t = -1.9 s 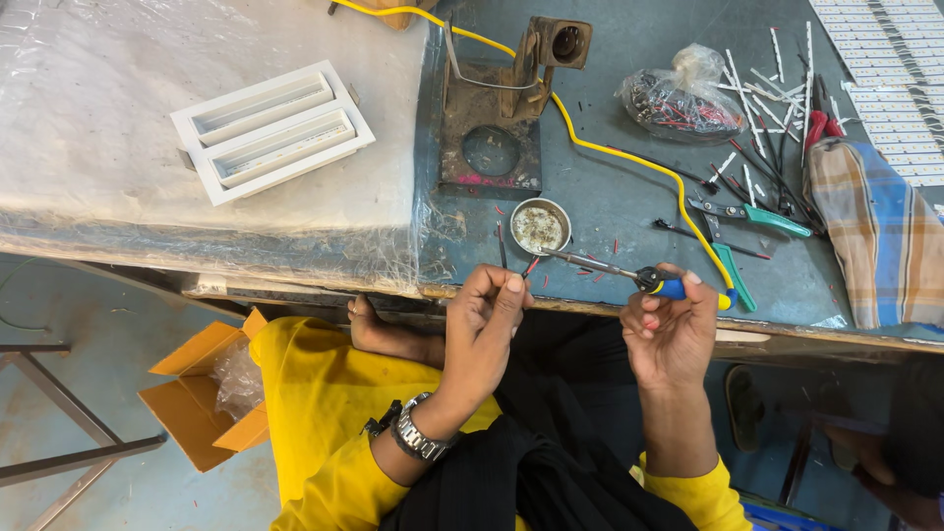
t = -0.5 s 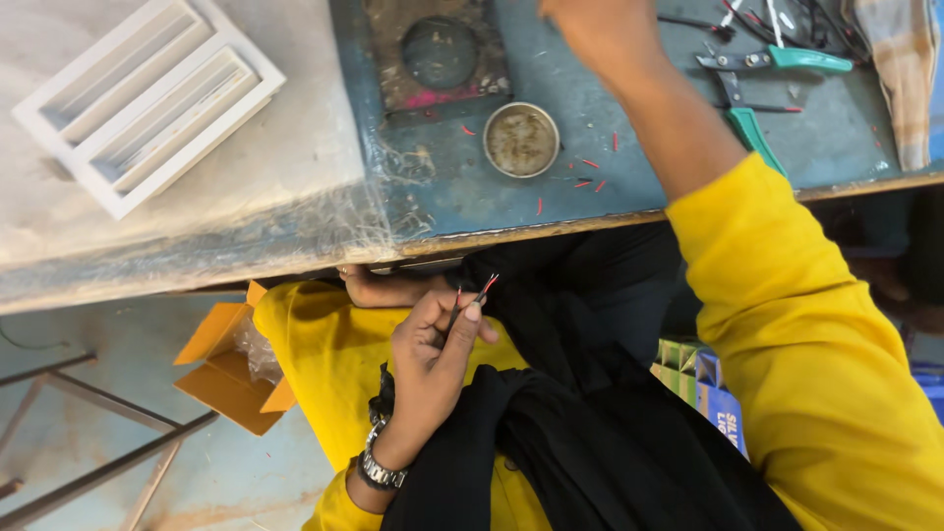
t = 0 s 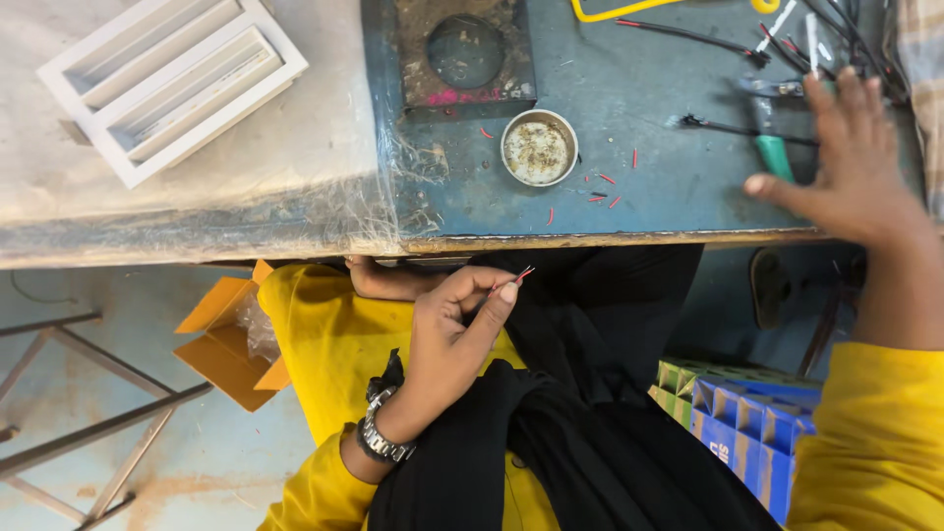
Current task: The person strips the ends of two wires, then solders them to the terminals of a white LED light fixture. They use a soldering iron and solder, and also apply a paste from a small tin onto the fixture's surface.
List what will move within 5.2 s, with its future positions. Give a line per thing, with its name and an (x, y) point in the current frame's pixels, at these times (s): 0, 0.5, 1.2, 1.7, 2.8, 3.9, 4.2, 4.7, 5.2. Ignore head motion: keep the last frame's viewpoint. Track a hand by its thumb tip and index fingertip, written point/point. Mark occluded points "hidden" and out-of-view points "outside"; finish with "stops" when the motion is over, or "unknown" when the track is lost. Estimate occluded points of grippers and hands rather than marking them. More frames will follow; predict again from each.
green-handled wire stripper: (776, 112) (679, 197) (542, 318) (538, 318) stops
short black wire with red tip: (513, 282) (508, 281) (489, 306) (483, 309) (481, 317) (479, 316) (476, 315) (475, 313) (478, 307)
left hand: (508, 294)/(512, 289) (510, 287)/(511, 282) (514, 298)/(511, 298) (504, 297)/(502, 292) (501, 307)/(499, 302) (503, 307)/(506, 302) (500, 308)/(502, 302) stops
right hand: (750, 185)/(815, 72) (834, 159)/(900, 108) (556, 386)/(513, 304) (553, 388)/(506, 299) (551, 392)/(501, 306) (554, 390)/(505, 312) (551, 391)/(499, 311) (548, 384)/(504, 329) (553, 388)/(494, 323)

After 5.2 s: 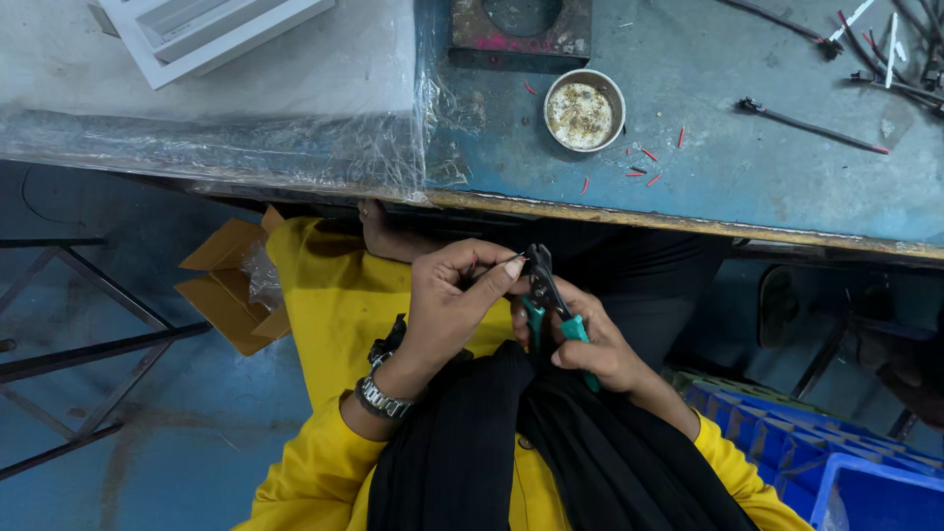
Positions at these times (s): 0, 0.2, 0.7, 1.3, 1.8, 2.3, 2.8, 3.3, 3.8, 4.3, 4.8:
short black wire with red tip: (496, 268) (495, 264) (493, 250) (491, 246) (471, 216) (479, 230) (486, 236) (492, 244) stops
short black wire with red tip: hidden hidden hidden hidden (499, 246) (486, 268) (483, 279) (488, 286) stops
left hand: (512, 268)/(517, 261) (511, 264)/(516, 260) (470, 242)/(484, 231) (472, 237)/(483, 247) (499, 250)/(500, 247) (507, 263)/(512, 266) (514, 267)/(516, 265) (516, 276)/(510, 273) (514, 269)/(510, 272) (514, 271)/(508, 273) (518, 275)/(516, 277)

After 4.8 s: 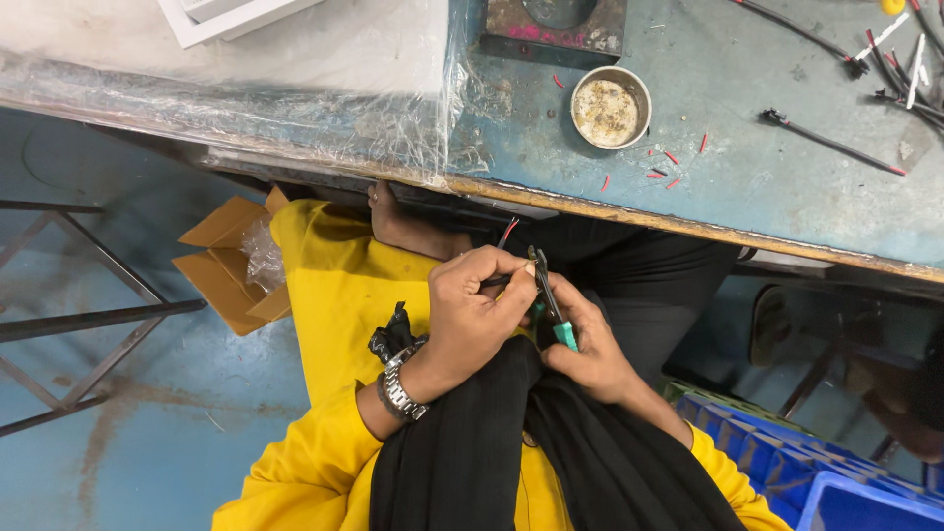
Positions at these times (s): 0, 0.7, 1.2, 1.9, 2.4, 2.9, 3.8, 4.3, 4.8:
green-handled wire stripper: (546, 296) (540, 297) (675, 298) (834, 85) (819, 108) stops
white LED light fixture: (229, 10) (229, 10) (229, 10) (229, 10) (229, 10) (229, 10) (229, 10) (229, 10) outside
short black wire with red tip: (504, 237) (502, 238) (490, 224) (487, 226) (564, 253) (573, 272) (557, 258) (474, 258) (464, 78)
short black wire with red tip: (497, 280) (494, 282) (490, 278) (485, 271) hidden hidden hidden hidden (482, 71)
left hand: (529, 269)/(527, 271) (526, 269)/(524, 269) (505, 266)/(515, 260) (491, 285)/(498, 278) (538, 286)/(535, 302) (553, 278)/(539, 205) unknown
right hand: (552, 356)/(525, 276) (547, 352)/(520, 285) (656, 374)/(638, 269) (794, 129)/(871, 76) (555, 276)/(522, 235) (544, 269)/(528, 257) (542, 272)/(498, 275) (483, 272)/(460, 263) (523, 117)/(501, 77)

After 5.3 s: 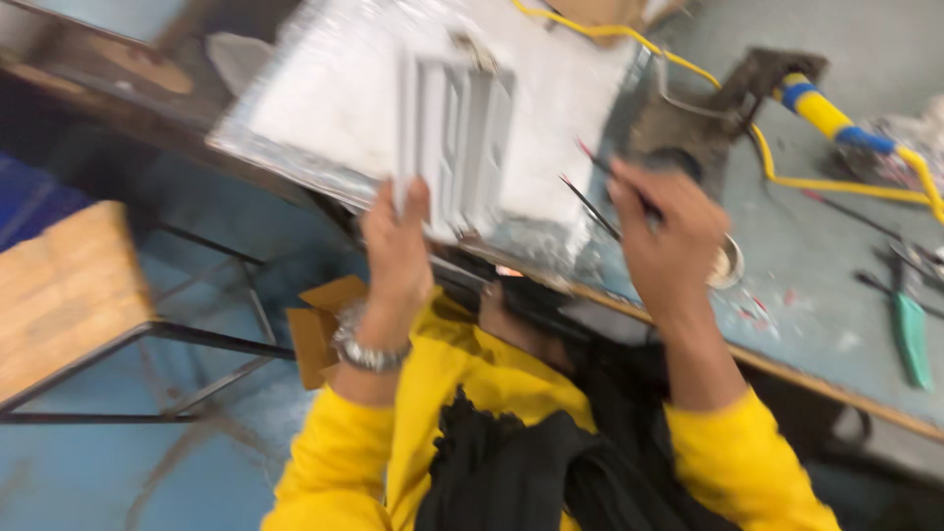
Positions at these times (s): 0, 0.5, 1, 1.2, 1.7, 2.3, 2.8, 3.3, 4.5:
white LED light fixture: (454, 145) (505, 231) (500, 222) (506, 223) (511, 236) (570, 239) (641, 320) (624, 335) (641, 326)
short black wire with red tip: (617, 177) (545, 315) (511, 329) (503, 330) (489, 333) (529, 346) hidden hidden hidden
left hand: (420, 178)/(428, 172) (462, 280)/(481, 263) (447, 307)/(456, 278) (446, 318)/(454, 278) (443, 329)/(449, 290) (486, 336)/(466, 295) (591, 371)/(599, 353) (584, 387)/(589, 373) (590, 374)/(595, 358)
right hand: (614, 188)/(619, 168) (560, 330)/(570, 315) (529, 342)/(545, 346) (522, 345)/(535, 347) (513, 350)/(530, 361) (543, 355)/(559, 352) (618, 361)/(623, 327) (636, 351)/(612, 311) (619, 395)/(612, 383)

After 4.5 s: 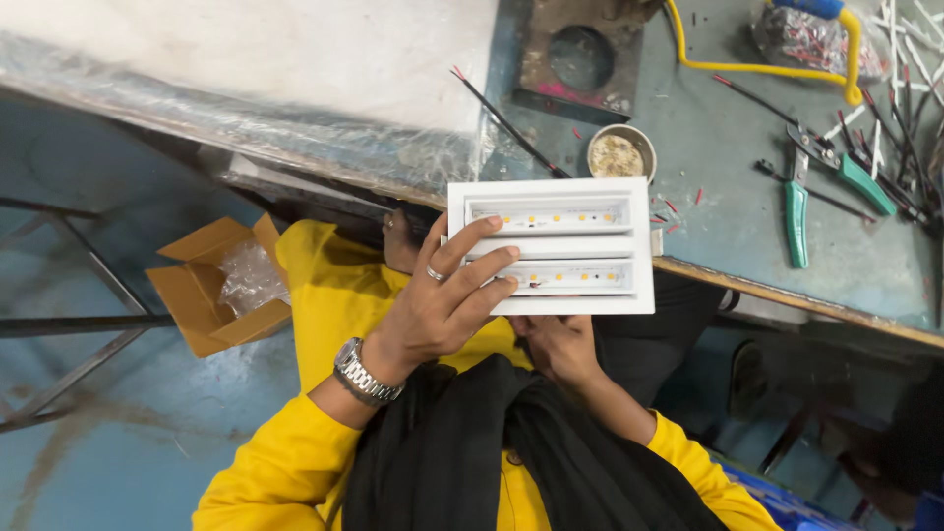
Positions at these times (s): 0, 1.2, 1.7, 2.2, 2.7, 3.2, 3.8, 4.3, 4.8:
white LED light fixture: (550, 246) (458, 130) (455, 133) (454, 135) (456, 136) (455, 134) (458, 133) stops
short black wire with red tip: hidden (448, 260) (450, 245) (450, 245) (450, 249) (450, 246) (449, 247) (448, 247) (444, 241)
left hand: (501, 297)/(506, 280) (454, 203)/(446, 179) (451, 184)/(449, 186) (446, 182)/(431, 192) (451, 178)/(457, 181) (445, 185)/(457, 185) (460, 179)/(469, 177) (458, 181)/(456, 175) (458, 174)/(453, 112)
right hand: (534, 305)/(526, 296) (491, 200)/(482, 166) (487, 209)/(488, 171) (485, 211)/(471, 171) (497, 210)/(485, 166) (496, 208)/(487, 162) (499, 211)/(481, 170) (497, 211)/(476, 177) (504, 204)/(481, 163)

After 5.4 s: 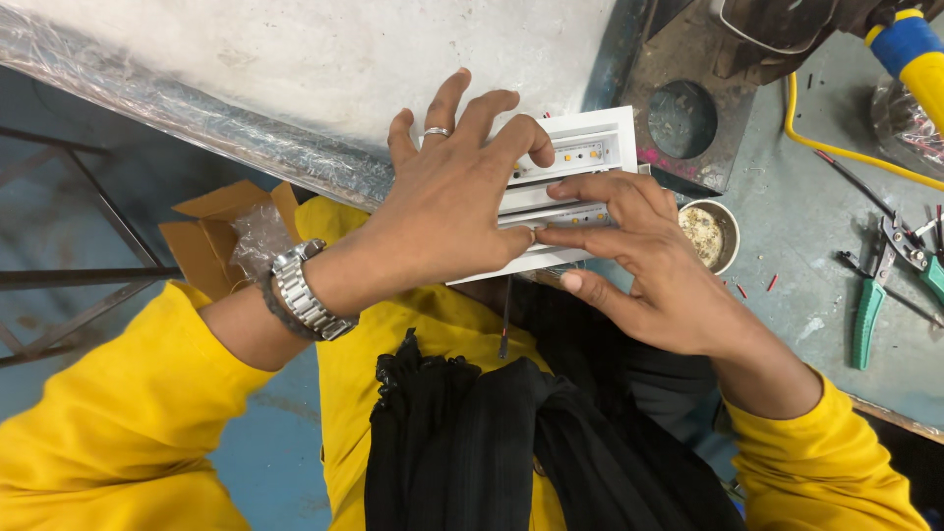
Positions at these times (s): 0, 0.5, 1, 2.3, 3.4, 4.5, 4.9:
right hand: (565, 284)/(541, 239) (564, 257)/(541, 231) (555, 263)/(536, 229) (589, 245)/(583, 218) (567, 253)/(544, 228) (632, 247)/(613, 225) (706, 273)/(702, 263)

